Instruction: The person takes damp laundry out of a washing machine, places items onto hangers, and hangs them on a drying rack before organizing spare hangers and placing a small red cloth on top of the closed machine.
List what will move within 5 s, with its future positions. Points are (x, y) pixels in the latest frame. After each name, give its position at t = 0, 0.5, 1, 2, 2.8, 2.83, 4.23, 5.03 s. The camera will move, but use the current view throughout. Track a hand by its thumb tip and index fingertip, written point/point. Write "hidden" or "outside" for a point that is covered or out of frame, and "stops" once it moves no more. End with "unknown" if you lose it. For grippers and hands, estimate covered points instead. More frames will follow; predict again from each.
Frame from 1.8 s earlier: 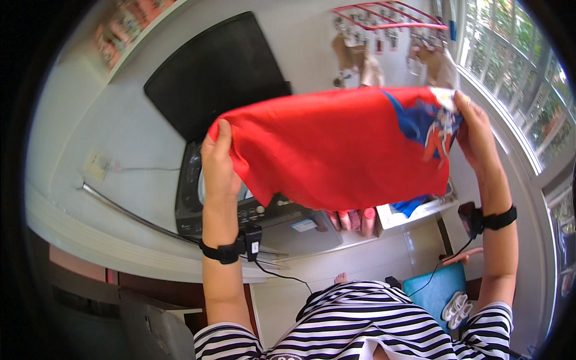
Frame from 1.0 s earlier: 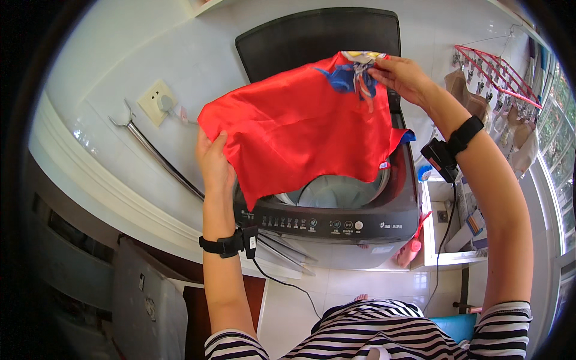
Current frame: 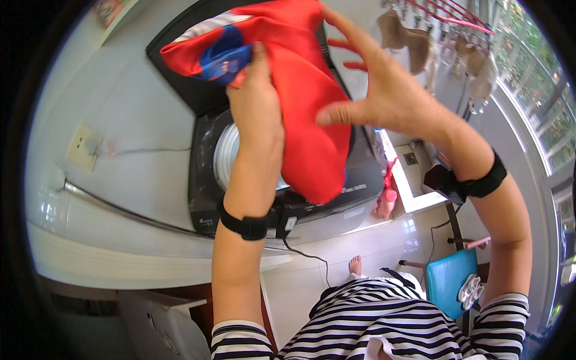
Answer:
red satin cloth with blue print: (292, 94) (457, 203) (452, 275) (438, 287) stops
small white sneaker: (468, 288) (468, 288) (468, 288) (468, 287) (510, 228) (512, 226) (538, 245) (550, 238)
small white sneaker: (473, 295) (473, 295) (473, 295) (479, 293) (530, 237) (534, 233) (551, 264) (558, 251)
left hand: (259, 48)/(266, 48) (475, 185)/(474, 178) (475, 259)/(471, 253) (477, 260)/(474, 258) (508, 212)/(509, 222) (509, 210)/(510, 220) (542, 227)/(538, 245) (567, 174)/(572, 156)
right hand: (322, 117)/(327, 21) (482, 219)/(479, 208) (463, 279)/(464, 276) (464, 294)/(468, 292) (509, 239)/(520, 227) (511, 238)/(525, 225) (542, 274)/(537, 261) (549, 259)/(545, 256)

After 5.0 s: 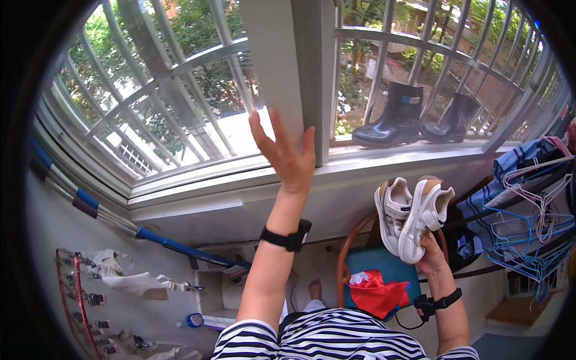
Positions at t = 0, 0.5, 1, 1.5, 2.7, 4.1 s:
small white sneaker: (392, 214) (390, 206) (374, 205) (379, 205) (425, 164) (431, 173)
small white sneaker: (425, 219) (423, 210) (412, 207) (412, 213) (465, 170) (471, 143)
sliding window screen: (414, 72) (401, 63) (297, 78) (228, 75) (250, 52) (250, 52)
left hand: (307, 128)/(275, 109) (304, 109)/(314, 80) (183, 135)/(176, 111) (110, 174)/(96, 161) (418, 179)/(411, 168) (424, 184)/(419, 175)
right hand: (424, 240)/(410, 217) (427, 234)/(410, 208) (408, 237)/(396, 209) (409, 239)/(397, 216) (461, 175)/(456, 172) (467, 144)/(481, 156)

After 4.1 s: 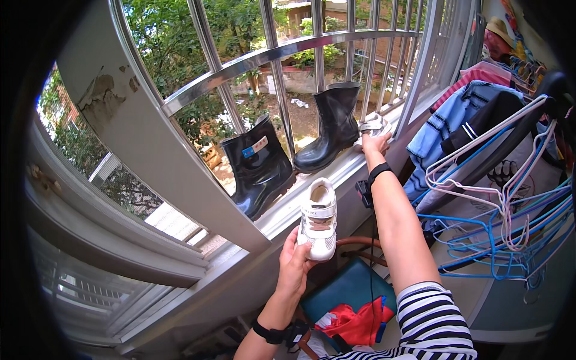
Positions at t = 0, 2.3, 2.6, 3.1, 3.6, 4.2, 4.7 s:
small white sneaker: (319, 219) (327, 227) (321, 224) (327, 209) (325, 190) (327, 196) (324, 203)
small white sneaker: (373, 129) (379, 130) (376, 128) (387, 116) (387, 115) (393, 113) (393, 119)
left hand: (310, 244)/(306, 226) (317, 250)/(310, 231) (316, 248)/(308, 228) (319, 235)/(311, 216) (316, 218)/(308, 200) (316, 221)/(308, 204) (308, 224)/(313, 212)
right hand: (367, 134)/(392, 135) (372, 134)/(379, 143) (374, 134)/(387, 134) (382, 124)/(393, 120) (376, 127)/(389, 124) (379, 130)/(397, 115) (344, 189)/(337, 183)

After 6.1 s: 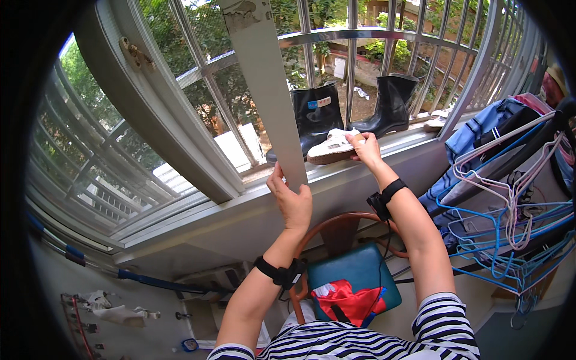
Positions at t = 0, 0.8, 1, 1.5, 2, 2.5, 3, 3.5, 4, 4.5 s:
sliding window screen: (144, 121) (222, 83) (237, 73) (257, 59) (343, 55) (370, 56) (361, 63) (291, 229) stops
left hand: (299, 185)/(278, 162) (368, 172)/(357, 138) (379, 168)/(367, 135) (371, 164)/(370, 134) (423, 149)/(416, 124) (440, 146)/(433, 118) (435, 142)/(435, 117) (395, 168)/(398, 144) (324, 258)/(322, 236) (291, 306)/(291, 295)
right hand: (346, 135)/(360, 137) (385, 140)/(377, 142) (404, 154)/(398, 155) (362, 162)/(382, 152) (409, 145)/(422, 146) (429, 147)/(435, 149) (427, 140)/(431, 142) (407, 168)/(412, 164) (358, 260)/(356, 253) (354, 313)/(349, 309)

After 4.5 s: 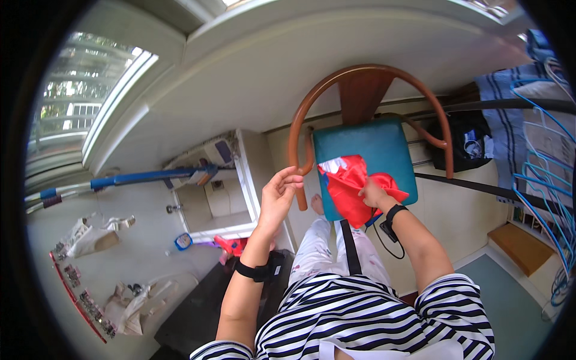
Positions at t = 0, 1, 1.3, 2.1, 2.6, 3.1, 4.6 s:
red satin cloth with blue print: (356, 189) (326, 235) (313, 268) (336, 359) outside outside outside
left hand: (294, 185)/(294, 168) (319, 242)/(311, 220) (293, 279)/(283, 272) outside outside outside outside
right hand: (366, 201)/(360, 195) (337, 249)/(328, 244) (336, 262)/(320, 228) outside outside outside outside

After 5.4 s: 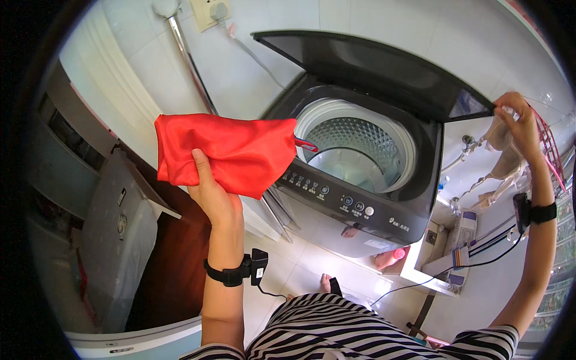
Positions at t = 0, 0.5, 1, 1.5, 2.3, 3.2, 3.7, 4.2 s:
red satin cloth with blue print: (227, 153) (200, 194) (206, 197) (302, 135) (361, 140) (345, 133) (353, 133) hidden
dark washing machine lid: (378, 72) (356, 128) (355, 135) (387, 134) (387, 134) (363, 126) (373, 117) (351, 128)
left hand: (196, 149)/(195, 138) (176, 185)/(174, 173) (176, 188)/(175, 176) (265, 123)/(273, 118) (305, 140)/(283, 138) (288, 142)/(301, 158) (261, 85)/(310, 102) (279, 126)/(304, 140)
right hand: (499, 112)/(500, 106) (451, 205)/(447, 199) (431, 220)/(424, 215) (423, 210)/(423, 195) (396, 193)/(396, 173) (365, 135)/(364, 114) (373, 172)/(361, 155) (385, 183)/(383, 174)

